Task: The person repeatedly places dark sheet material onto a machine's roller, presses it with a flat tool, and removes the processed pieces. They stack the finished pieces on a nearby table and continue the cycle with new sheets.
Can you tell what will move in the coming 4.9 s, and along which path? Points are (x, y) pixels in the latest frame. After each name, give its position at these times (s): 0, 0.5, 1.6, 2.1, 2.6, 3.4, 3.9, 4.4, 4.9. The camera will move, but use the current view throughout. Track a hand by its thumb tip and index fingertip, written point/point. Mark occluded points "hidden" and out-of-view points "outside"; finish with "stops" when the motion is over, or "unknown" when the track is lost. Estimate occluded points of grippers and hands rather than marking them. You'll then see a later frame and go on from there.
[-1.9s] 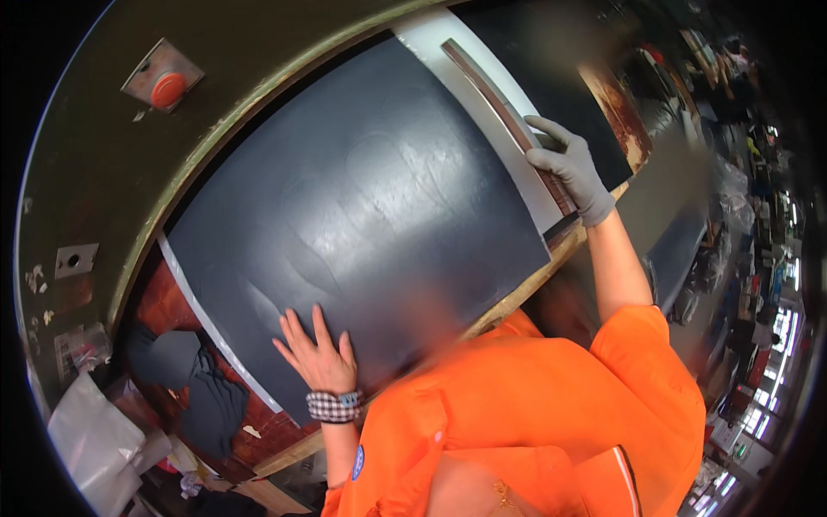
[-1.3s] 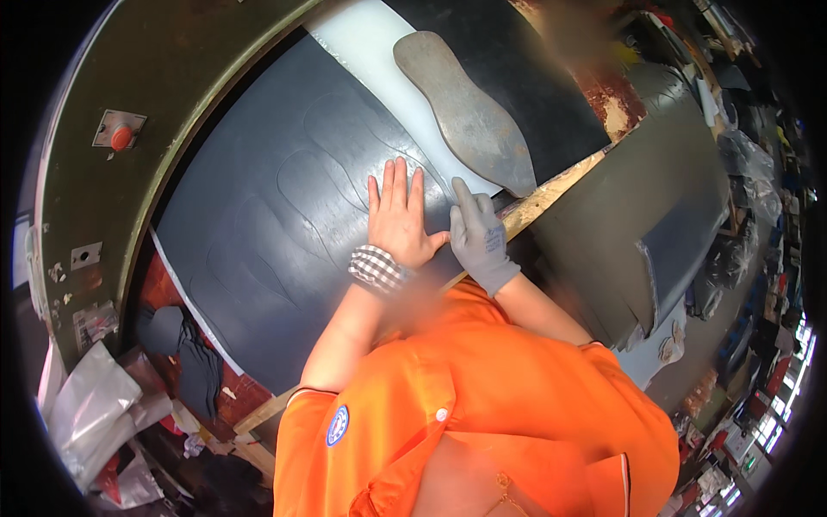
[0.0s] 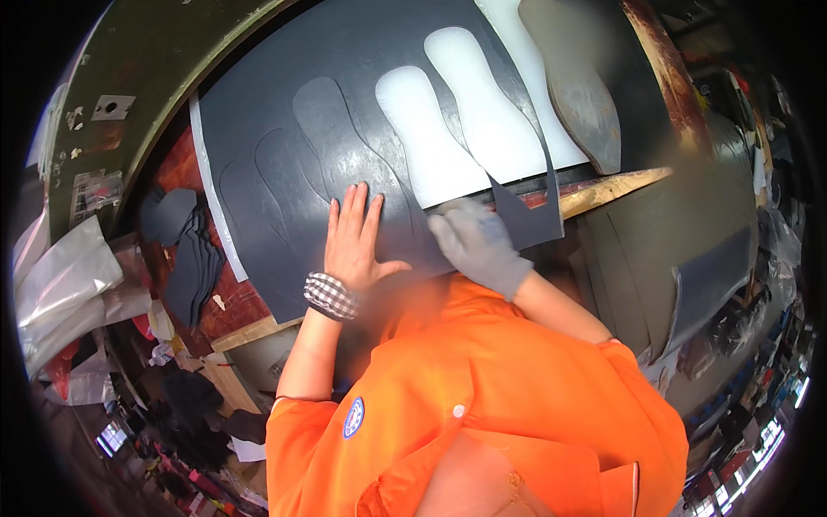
sole-shaped metal cutting die: (576, 85) (576, 85) (576, 85) (576, 85) (567, 63) (601, 66) (307, 119) (279, 122) (275, 90)
large dark sheet: (349, 110) (353, 75) (342, 89) (347, 96) (355, 77) (358, 98) (362, 73) (353, 85) (345, 46)
bunch of dark cut insoles: (342, 155) (234, 139) (266, 226) (160, 259) (198, 271) (159, 194) stops
sliding wooden press table with white board: (413, 142) (413, 142) (413, 142) (413, 142) (413, 142) (413, 142) (413, 142) (413, 142) (379, 131)
left hand: (403, 265)/(382, 194) (220, 179)/(180, 167) (283, 296)/(280, 260) (130, 308)/(131, 305) (221, 267)/(204, 251) (321, 198)/(291, 175) (286, 209)/(260, 196) (267, 191)/(243, 176) (260, 163)/(255, 163)
right hand: (433, 219)/(449, 226) (458, 228)/(475, 247) (318, 283)/(343, 289) (385, 317)/(401, 319) (568, 136)/(576, 114) (613, 115)/(616, 69) (297, 174)/(297, 105) (277, 183)/(262, 129) outside

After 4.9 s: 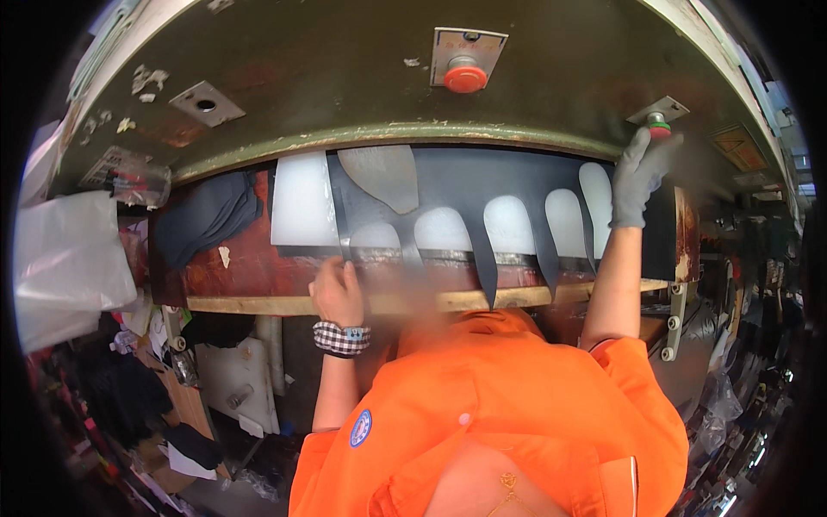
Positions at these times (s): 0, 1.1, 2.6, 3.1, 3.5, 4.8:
large dark sheet: (472, 181) (473, 200) (458, 191) (452, 175) (487, 210) (439, 209)
sliding wooden press table with white board: (426, 233) (428, 234) (437, 226) (435, 212) (435, 238) (432, 244)
left hand: (348, 263)/(339, 257) (342, 285)/(347, 288) (336, 221)/(330, 229) (330, 208)/(333, 223) (325, 279)/(331, 287) (327, 256)/(315, 252)
right hand: (633, 122)/(681, 138) (548, 243)/(566, 216) (612, 111)/(673, 132) (532, 205)/(545, 201) (533, 248)/(555, 224) (615, 129)/(673, 146)

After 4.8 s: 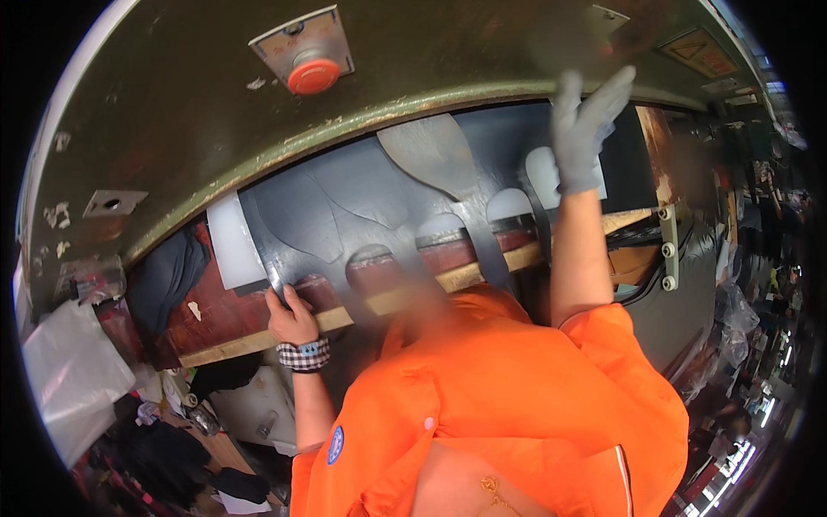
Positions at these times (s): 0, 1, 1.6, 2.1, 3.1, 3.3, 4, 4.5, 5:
sole-shaped metal cutting die: (432, 151) (432, 151) (466, 235) (491, 174) (469, 112) (469, 112) (496, 201) (536, 169) (529, 123)
large dark sheet: (385, 200) (402, 195) (407, 246) (415, 235) (379, 158) (403, 156) (413, 227) (417, 229) (394, 204)
sliding wooden press table with white board: (394, 233) (403, 208) (416, 256) (422, 252) (439, 159) (466, 147) (437, 231) (437, 238) (424, 214)
left hand: (287, 285)/(277, 283) (254, 277)/(269, 285) (314, 371)/(314, 368) (312, 361)/(309, 357) (242, 232)/(235, 228) (250, 264)/(245, 265) (305, 366)/(294, 359) (311, 373)/(302, 367) (277, 309)/(266, 307)
right hand: (550, 66)/(628, 71) (529, 219)/(527, 224) (500, 314)/(505, 232) (505, 249)/(530, 188) (562, 149)/(569, 146) (558, 167)/(553, 167) (508, 283)/(536, 216) (541, 245)/(580, 198) (533, 152)/(582, 112)

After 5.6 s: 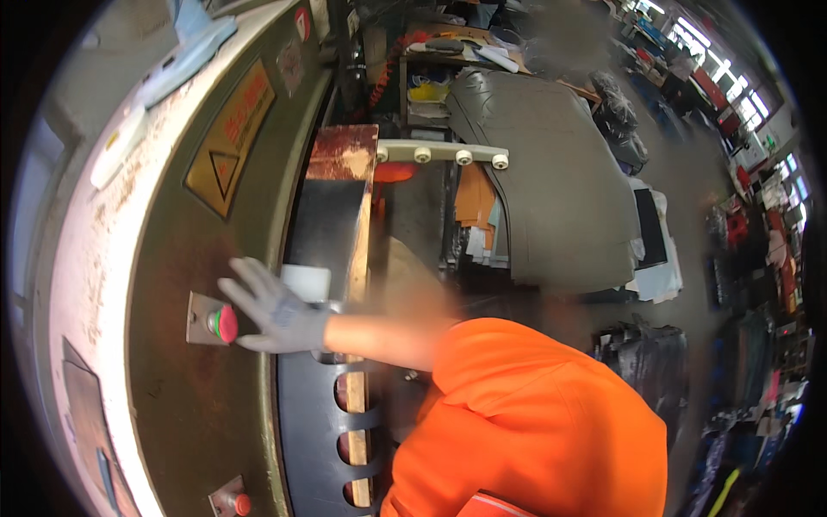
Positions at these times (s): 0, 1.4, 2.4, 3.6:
sole-shaped metal cutting die: hidden (426, 348) (498, 231) (498, 231)
large dark sheet: (310, 414) (399, 404) (414, 369) (421, 425)
sliding wooden press table with white board: (326, 355) (380, 337) stops
left hand: outside (415, 467)/(405, 467) (482, 325)/(440, 320) (504, 425)/(472, 431)
right hand: (248, 340)/(229, 281) (453, 363)/(411, 321) (490, 308)/(483, 285) (509, 339)/(510, 326)

